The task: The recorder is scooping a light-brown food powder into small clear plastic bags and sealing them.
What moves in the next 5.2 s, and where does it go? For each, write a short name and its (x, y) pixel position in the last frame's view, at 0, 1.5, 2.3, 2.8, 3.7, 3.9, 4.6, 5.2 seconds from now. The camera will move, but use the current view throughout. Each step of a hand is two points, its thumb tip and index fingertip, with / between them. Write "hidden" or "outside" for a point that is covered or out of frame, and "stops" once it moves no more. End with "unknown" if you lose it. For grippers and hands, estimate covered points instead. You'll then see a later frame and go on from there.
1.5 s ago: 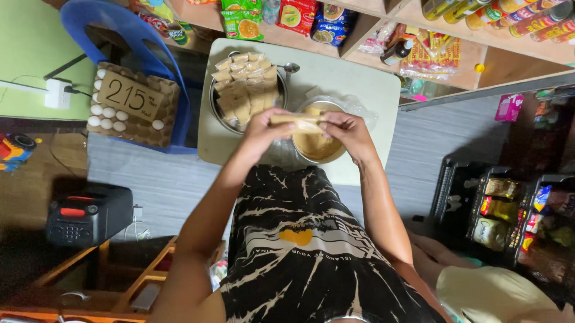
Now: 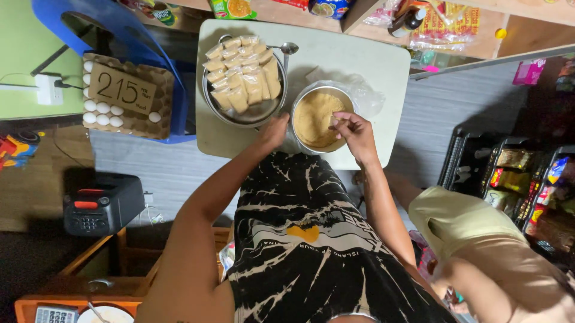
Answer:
long clear plastic bag: hidden hidden hidden (332, 117) (331, 134) (326, 135) (332, 126) (332, 126)
left hand: (285, 122)/(286, 123) (294, 121)/(290, 111) (296, 119)/(296, 108) (322, 127)/(315, 123) (323, 131)/(325, 125) (318, 136)/(319, 125) (301, 139)/(303, 125) (330, 145)/(325, 110)
right hand: (335, 122)/(334, 115) (342, 122)/(340, 115) (339, 124)/(337, 116) (337, 114)/(335, 106) (361, 128)/(371, 112) (367, 126)/(372, 125) (382, 116)/(385, 116) (363, 116)/(366, 116)

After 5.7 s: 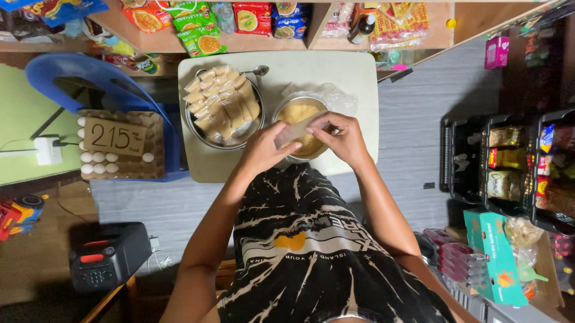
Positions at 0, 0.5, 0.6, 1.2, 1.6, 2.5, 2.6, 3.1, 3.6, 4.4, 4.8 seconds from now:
long clear plastic bag: (298, 129) (283, 129) (279, 130) (278, 132) (272, 133) (281, 133) stops
metal spoon: hidden (324, 126) (324, 126) (317, 126) (322, 124) (328, 123) (332, 121) (319, 126) (307, 133) (311, 130) (322, 123)
left hand: (299, 145)/(287, 133) (281, 138)/(273, 127) (279, 138)/(270, 127) (278, 139)/(269, 130) (271, 139)/(262, 128) (274, 140)/(271, 127) (275, 139)/(271, 126) (280, 140)/(275, 128) (282, 138)/(275, 128) (275, 138)/(269, 131) (279, 139)/(271, 131)
right hand: (310, 130)/(313, 126) (333, 113)/(336, 110) (330, 119)/(338, 113) (317, 125)/(320, 123) (324, 121)/(324, 118) (351, 115)/(343, 119) (358, 114)/(349, 116) (335, 117)/(328, 121) (324, 131)/(320, 130) (311, 124)/(309, 128) (343, 116)/(335, 119)

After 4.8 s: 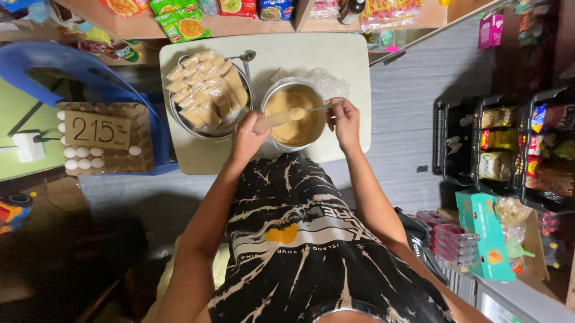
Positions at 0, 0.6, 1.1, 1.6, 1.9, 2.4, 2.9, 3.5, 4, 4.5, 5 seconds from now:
long clear plastic bag: (271, 121) (281, 120) (277, 119) (274, 119) (272, 121) (281, 119) (282, 119) (284, 120) (283, 124) (259, 121) (261, 123)
metal spoon: (314, 109) (319, 110) (322, 107) (301, 113) (303, 116) (337, 104) (306, 114) (295, 124) (324, 112) (305, 99) (301, 114)
left hand: (269, 127)/(261, 119) (280, 127)/(272, 114) (277, 125)/(270, 114) (273, 125)/(266, 115) (272, 127)/(264, 116) (278, 125)/(272, 114) (286, 125)/(279, 111) (285, 126)/(280, 113) (276, 132)/(271, 118) (251, 131)/(244, 118) (252, 133)/(243, 121)
right hand: (335, 102)/(327, 105) (338, 100)/(330, 104) (348, 104)/(342, 106) (304, 109)/(302, 111) (309, 109)/(305, 113) (367, 93)/(356, 97) (318, 109)/(314, 109) (299, 128)/(298, 122) (340, 114)/(339, 107) (315, 93)/(312, 91) (304, 107)/(300, 110)

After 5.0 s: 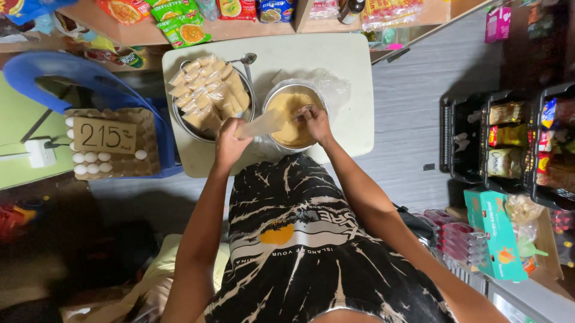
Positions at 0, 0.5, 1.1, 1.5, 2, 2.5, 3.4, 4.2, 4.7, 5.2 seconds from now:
long clear plastic bag: (261, 126) (271, 123) (269, 127) (270, 124) (261, 124) (266, 125) (271, 125) (263, 123) (265, 124) (273, 124)
metal spoon: (301, 116) (328, 105) (287, 124) (320, 107) (305, 108) (307, 116) (290, 122) (298, 104) (302, 116) (338, 102)
left hand: (252, 135)/(243, 124) (258, 129)/(252, 120) (264, 132)/(258, 122) (264, 132)/(256, 121) (254, 133)/(246, 124) (257, 132)/(249, 123) (267, 131)/(260, 122) (254, 133)/(248, 124) (255, 133)/(248, 125) (262, 131)/(255, 123)
right hand: (304, 108)/(300, 112) (350, 94)/(343, 97) (296, 122)/(293, 119) (344, 101)/(339, 98) (306, 104)/(305, 103) (316, 105)/(312, 109) (300, 121)/(296, 118) (306, 98)/(304, 98) (308, 105)/(303, 109) (364, 89)/(356, 92)

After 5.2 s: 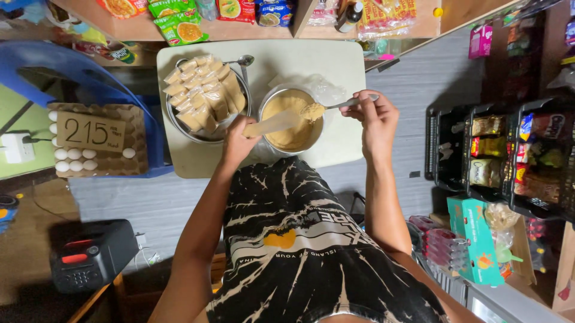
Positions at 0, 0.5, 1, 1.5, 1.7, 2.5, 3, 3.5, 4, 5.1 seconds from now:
metal spoon: (338, 105) (293, 122) (327, 97) (297, 120) (301, 120) (324, 104) (322, 105) (298, 110) (309, 114) (323, 112)
right hand: (364, 93)/(356, 96) (302, 121)/(299, 117) (341, 89)/(337, 89) (297, 116)/(298, 118) (304, 111)/(302, 115) (348, 91)/(343, 92) (352, 98)/(347, 99) (300, 108)/(298, 108) (318, 105)/(313, 108) (346, 108)/(343, 108)

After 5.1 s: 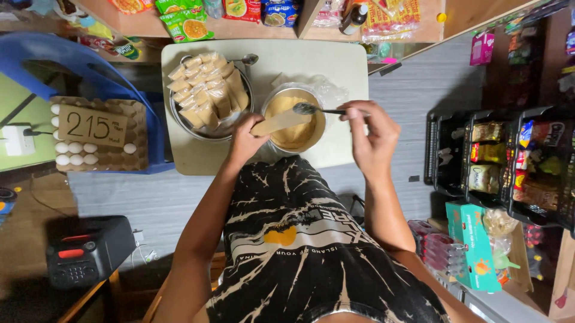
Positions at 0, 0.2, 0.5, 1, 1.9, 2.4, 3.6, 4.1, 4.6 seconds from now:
long clear plastic bag: (279, 122) (277, 119) (267, 110) (268, 112) (302, 126) (306, 108) (311, 103) (307, 138) (309, 121)
metal spoon: (329, 111) (354, 105) (328, 101) (316, 123) hidden hidden hidden hidden hidden
left hand: (269, 131)/(263, 122) (268, 129)/(262, 120) (275, 126)/(269, 119) (279, 127)/(277, 123) (299, 145)/(298, 115) (295, 122)/(292, 117) (299, 117)/(298, 106) (297, 121)/(305, 124) (314, 133)/(306, 104)
right hand: (352, 108)/(348, 107) (388, 103)/(376, 101) (335, 100)/(331, 96) (316, 125)/(319, 121) (306, 128)/(304, 123) (304, 129)/(306, 111) (313, 118)/(314, 113) (321, 125)/(322, 128) (321, 122)/(325, 127)

